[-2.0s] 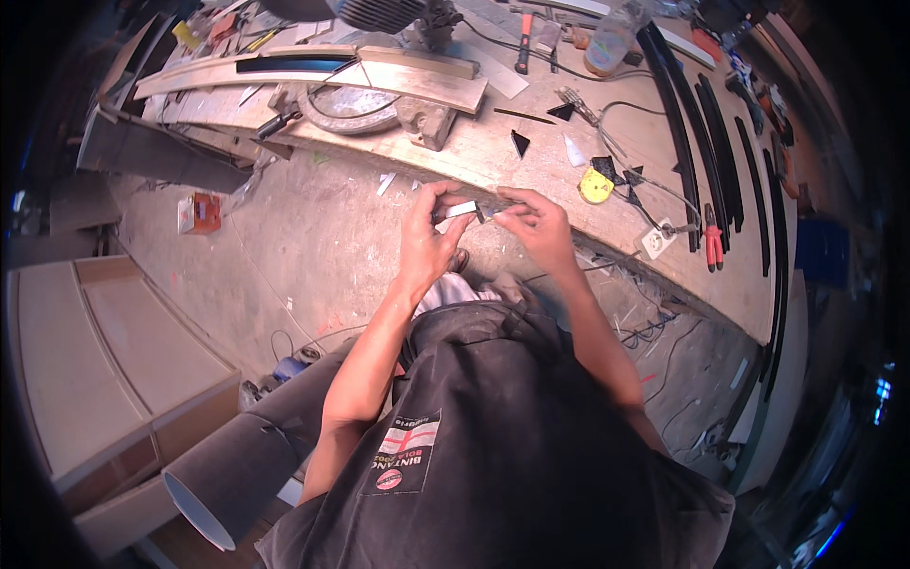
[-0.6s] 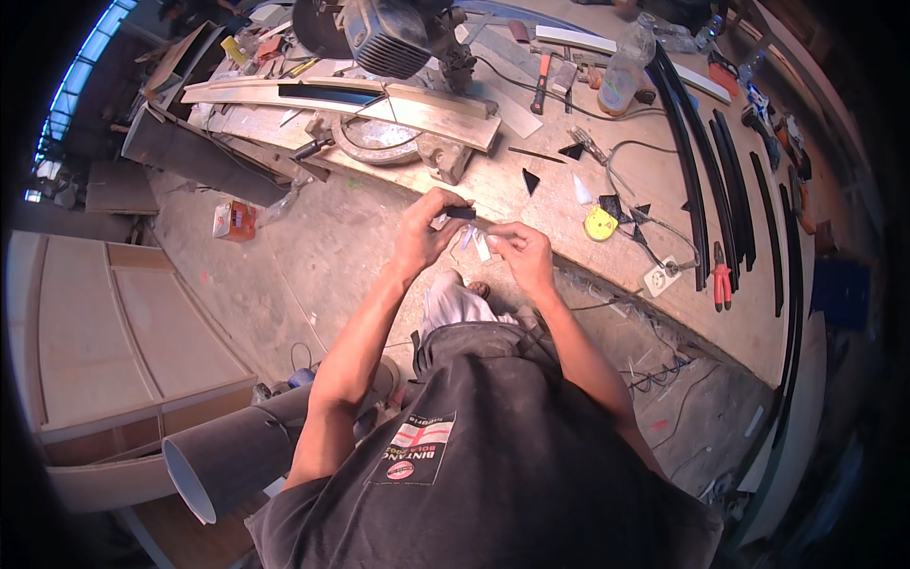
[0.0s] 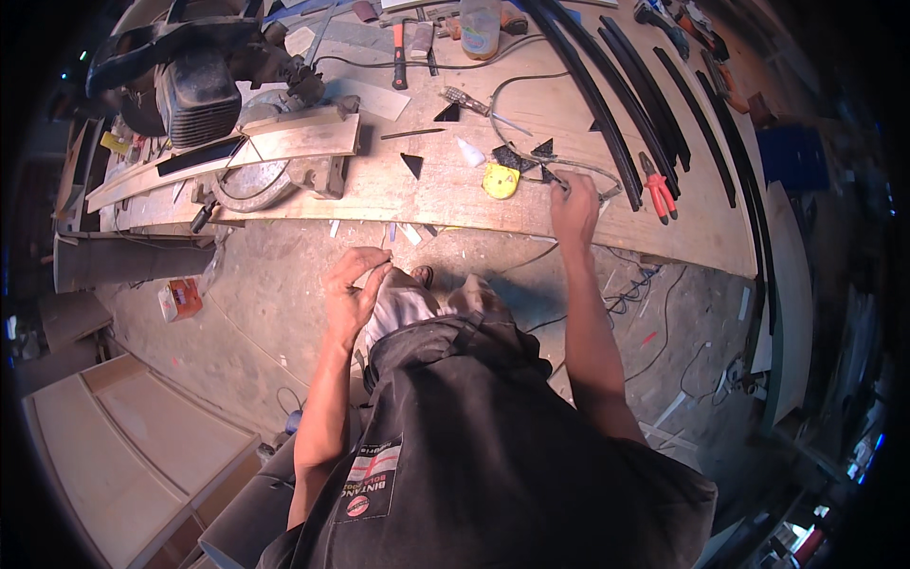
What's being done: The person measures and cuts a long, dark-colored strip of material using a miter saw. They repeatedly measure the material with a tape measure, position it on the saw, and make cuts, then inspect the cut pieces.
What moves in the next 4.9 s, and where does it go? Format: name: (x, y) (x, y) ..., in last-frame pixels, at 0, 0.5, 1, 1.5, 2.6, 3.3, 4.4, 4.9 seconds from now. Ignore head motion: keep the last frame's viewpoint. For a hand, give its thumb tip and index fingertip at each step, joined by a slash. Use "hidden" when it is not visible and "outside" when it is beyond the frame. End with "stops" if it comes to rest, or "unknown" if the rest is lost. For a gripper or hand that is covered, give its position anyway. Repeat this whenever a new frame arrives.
small black triangular piece with pale edge: hidden hidden (448, 226) (467, 221) (400, 207) (386, 169) stops
small black triangular piece: (549, 175) (553, 168) (511, 205) (508, 216) (525, 255) (453, 224) (428, 267) (387, 289)
left hand: (387, 268)/(388, 255) (389, 252)/(394, 241) (479, 231)/(470, 210) (510, 238)/(497, 196) (416, 215)/(411, 194) (438, 217)/(434, 187) (422, 259)/(426, 263) (381, 280)/(389, 281)
right hand: (555, 184)/(561, 174) (547, 175)/(559, 165) (523, 200)/(512, 187) (518, 206)/(500, 180) (536, 252)/(533, 248) (467, 238)/(483, 233) (437, 272)/(443, 265) (443, 208)/(449, 199)

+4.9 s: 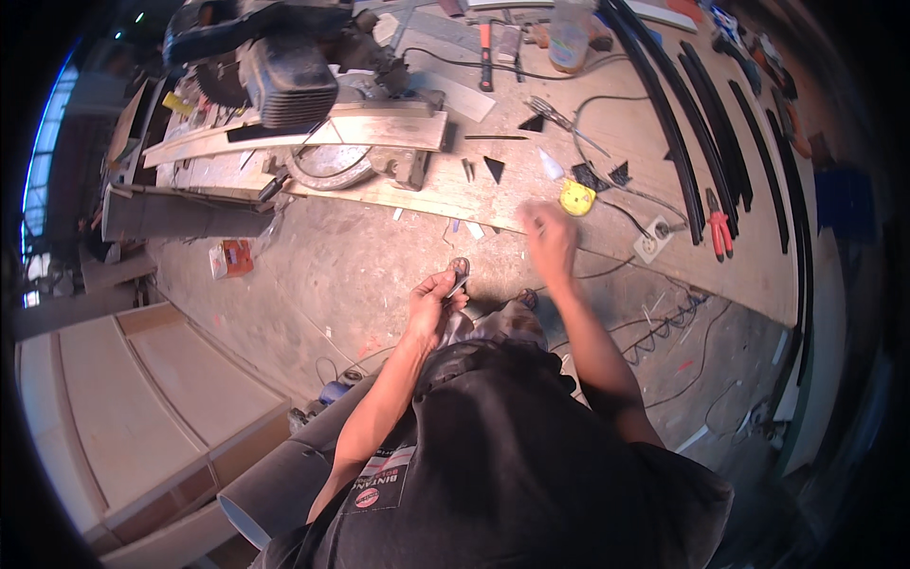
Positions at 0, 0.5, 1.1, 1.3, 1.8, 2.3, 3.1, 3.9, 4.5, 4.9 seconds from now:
small black triangular piece: (456, 286) (393, 303) (255, 302) (236, 299) (220, 232) (213, 166) hidden (229, 136) stops
small white glue bottle: (550, 165) (562, 159) (436, 238) (338, 227) (269, 183) (245, 134) (286, 170) hidden hidden hidden
left hand: (449, 275)/(457, 277) (391, 295)/(397, 290) (265, 298)/(265, 289) (234, 293)/(238, 286) (216, 250)/(226, 244) (221, 176)/(222, 164) (239, 155)/(238, 136) (238, 139)/(239, 126) stops
right hand: (520, 216)/(526, 208) (562, 168)/(574, 156) (437, 233)/(441, 225) (336, 224)/(340, 219) (265, 189)/(268, 185) (242, 141)/(248, 131) (283, 176)/(294, 165) (237, 151)/(243, 148) (243, 146)/(249, 148) (244, 146)/(251, 149)

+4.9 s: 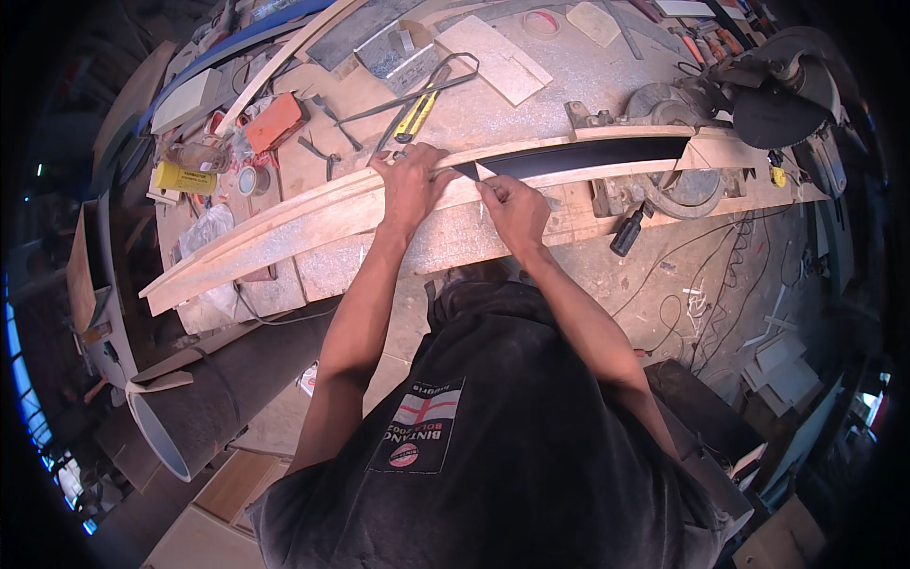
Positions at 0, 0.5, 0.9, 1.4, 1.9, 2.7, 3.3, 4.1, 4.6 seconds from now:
miter saw: (779, 92) (779, 92) (779, 92) (779, 92) (779, 92) (751, 95) (749, 112) (749, 149) (742, 149)
left hand: (455, 174)/(445, 158) (455, 176)/(444, 156) (453, 176)/(441, 153) (454, 175)/(446, 153) (454, 173)/(447, 154) (453, 167)/(443, 118) (602, 166)/(604, 119) (605, 169)/(608, 123) (603, 170)/(614, 149)

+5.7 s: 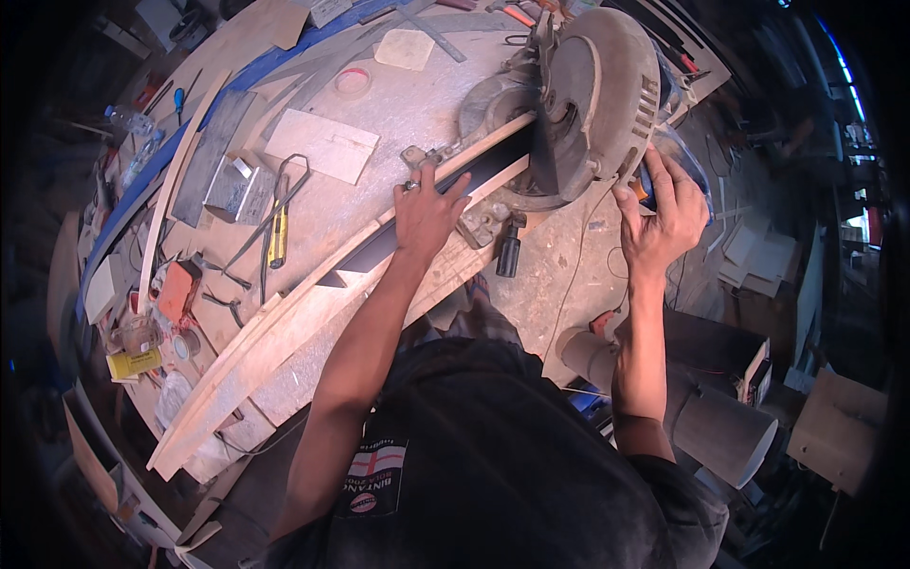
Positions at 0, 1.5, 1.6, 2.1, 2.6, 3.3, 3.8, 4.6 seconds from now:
left hand: (465, 202)/(468, 176) (475, 192)/(447, 153) (473, 194)/(449, 151) (475, 191)/(489, 158) stops
right hand: (606, 182)/(648, 146) (601, 189)/(647, 148) (601, 191)/(646, 149) (603, 190)/(645, 148) (647, 191)/(654, 149) (687, 142)/(689, 91) (672, 156)/(680, 128) (651, 180)/(664, 143)

